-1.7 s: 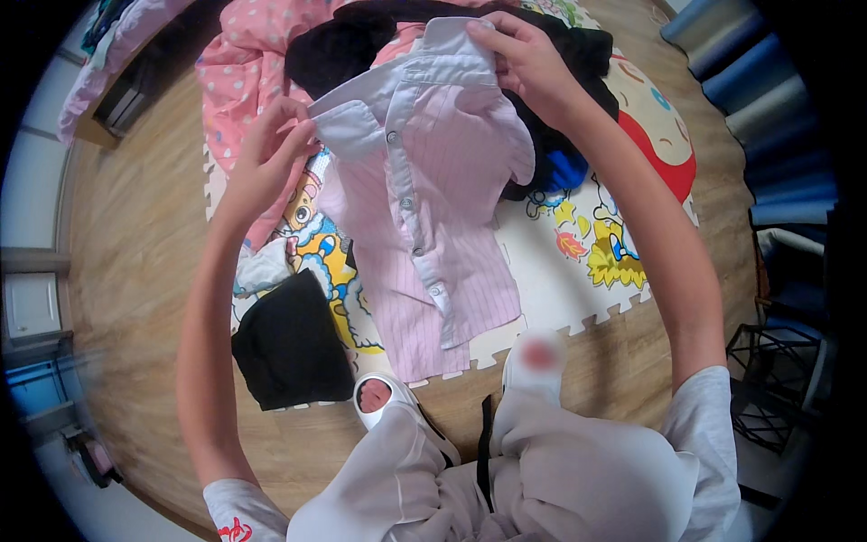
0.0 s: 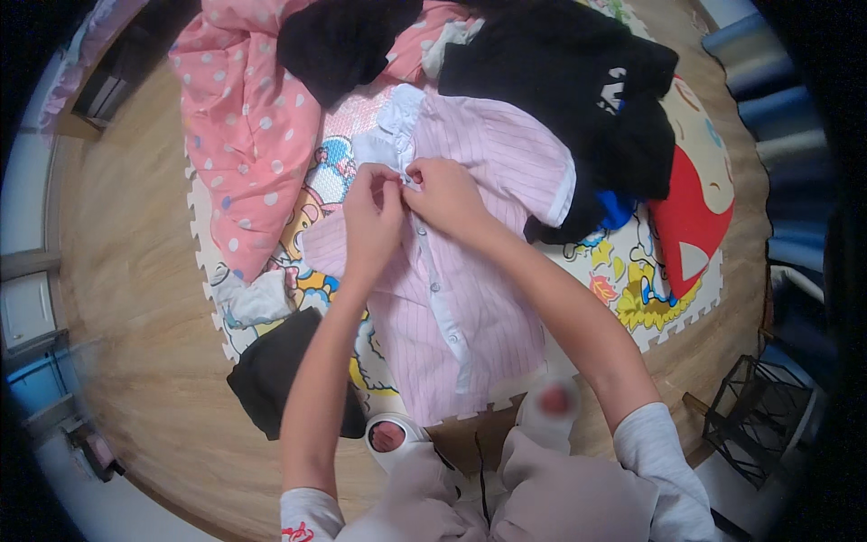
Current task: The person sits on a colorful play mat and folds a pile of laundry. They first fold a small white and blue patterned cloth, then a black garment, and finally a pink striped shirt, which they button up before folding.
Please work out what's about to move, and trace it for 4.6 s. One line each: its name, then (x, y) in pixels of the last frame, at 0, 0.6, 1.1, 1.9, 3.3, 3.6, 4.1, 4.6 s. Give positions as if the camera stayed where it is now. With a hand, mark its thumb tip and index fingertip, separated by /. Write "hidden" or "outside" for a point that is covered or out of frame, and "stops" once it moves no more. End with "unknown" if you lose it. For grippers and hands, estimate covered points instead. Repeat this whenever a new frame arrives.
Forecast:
pink striped shirt: (447, 251) (446, 254) (444, 280) (453, 298) (456, 323) (461, 320) (461, 316) (459, 310)
left hand: (396, 185)/(395, 178) (395, 202)/(392, 191) (412, 255)/(399, 236) (425, 283)/(422, 274) (442, 308)/(430, 290) (391, 310)/(370, 303) (367, 289)/(368, 259) (448, 287)/(440, 239)
right hand: (411, 182)/(415, 172) (415, 193)/(415, 183) (432, 248)/(426, 234) (454, 282)/(456, 265) (464, 301)/(470, 297) (486, 267)/(500, 265) (519, 275)/(521, 258) (510, 290)/(507, 276)

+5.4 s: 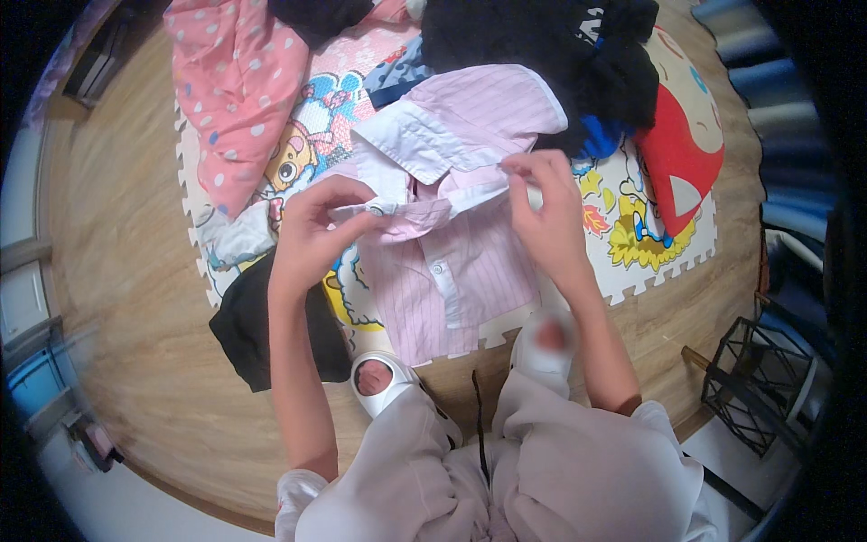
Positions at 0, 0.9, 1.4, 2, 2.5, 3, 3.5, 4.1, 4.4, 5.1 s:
pink striped shirt: (436, 210) (422, 204) (428, 147) (418, 141) (419, 144) (418, 169) (414, 156) (426, 156) (424, 180) (417, 199)
left hand: (377, 220)/(375, 202) (336, 181)/(335, 155) (297, 39)/(306, 23) outside outside (249, 24)/(249, 9) (248, 48)/(264, 10) (249, 97)/(299, 71) (258, 99)/(284, 99) (293, 104)/(307, 120)
right hand: (518, 171)/(515, 158) (468, 86)/(459, 84) outside outside outside (545, 31)/(547, 22) outside outside outside (422, 97)/(365, 83)

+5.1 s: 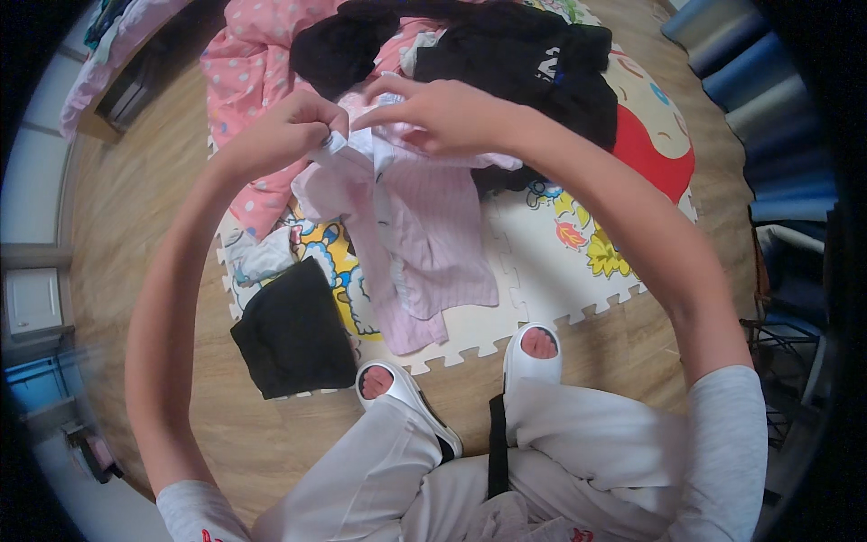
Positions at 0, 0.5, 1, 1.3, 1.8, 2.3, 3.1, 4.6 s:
left hand: (319, 140)/(329, 151) (325, 140)/(328, 149) (353, 124)/(355, 120) (358, 152)/(364, 135) (351, 149)/(348, 125) (360, 142)/(367, 118) (346, 140)/(354, 127) (343, 124)/(350, 114)
right hand: (409, 136)/(368, 127) (409, 118)/(404, 114) (371, 124)/(368, 112) (378, 116)/(371, 91) (379, 132)/(364, 108) (385, 121)/(380, 102) (371, 135)/(368, 117) (366, 100)/(359, 114)

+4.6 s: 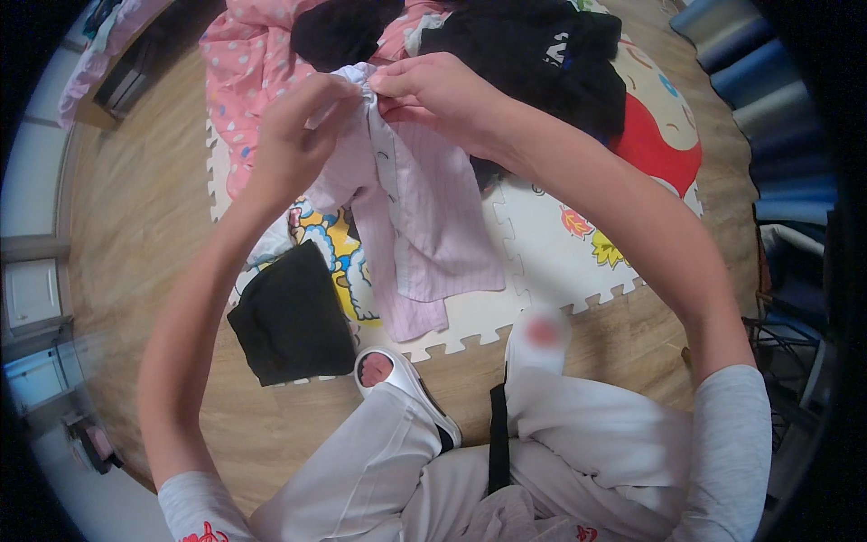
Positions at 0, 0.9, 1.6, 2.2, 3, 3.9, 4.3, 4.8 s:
pink striped shirt: (404, 199) (410, 195) (413, 200) (413, 201) (415, 203) (421, 214) stops
left hand: (346, 101)/(353, 91) (367, 98)/(364, 92) (386, 113)/(383, 92) (363, 112)/(367, 102) (355, 110)/(361, 93) (402, 184)/(400, 145) (382, 200)/(401, 162) (382, 183)/(376, 176)
right hand: (370, 77)/(363, 91) (379, 82)/(376, 96) (410, 109)/(405, 100) (408, 111)/(400, 101) (418, 139)/(413, 132) (400, 154)/(390, 107) (427, 150)/(391, 116) (408, 182)/(429, 168)

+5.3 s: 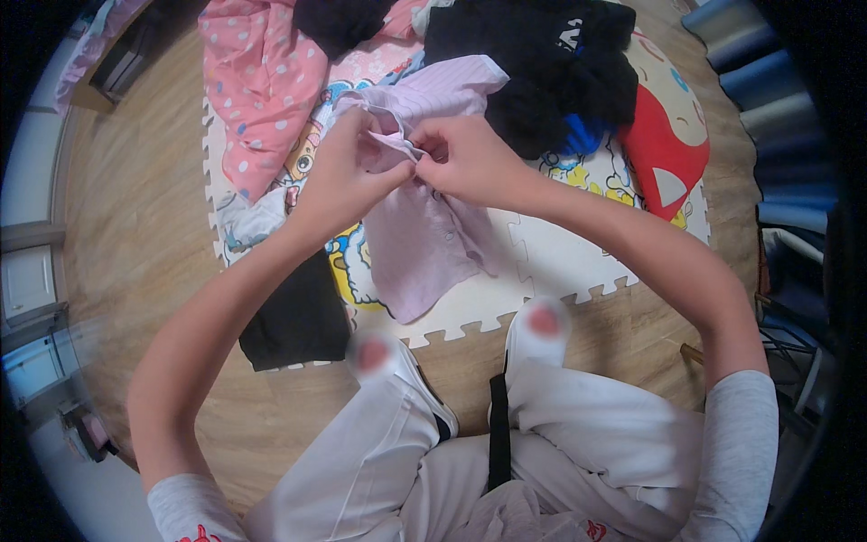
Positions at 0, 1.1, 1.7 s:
pink striped shirt: (423, 199) (415, 192) (424, 143)
left hand: (403, 160)/(380, 135) (400, 150)/(396, 132) (418, 206)/(413, 192)
right hand: (419, 162)/(414, 156) (420, 136)/(414, 136) (454, 200)/(448, 197)

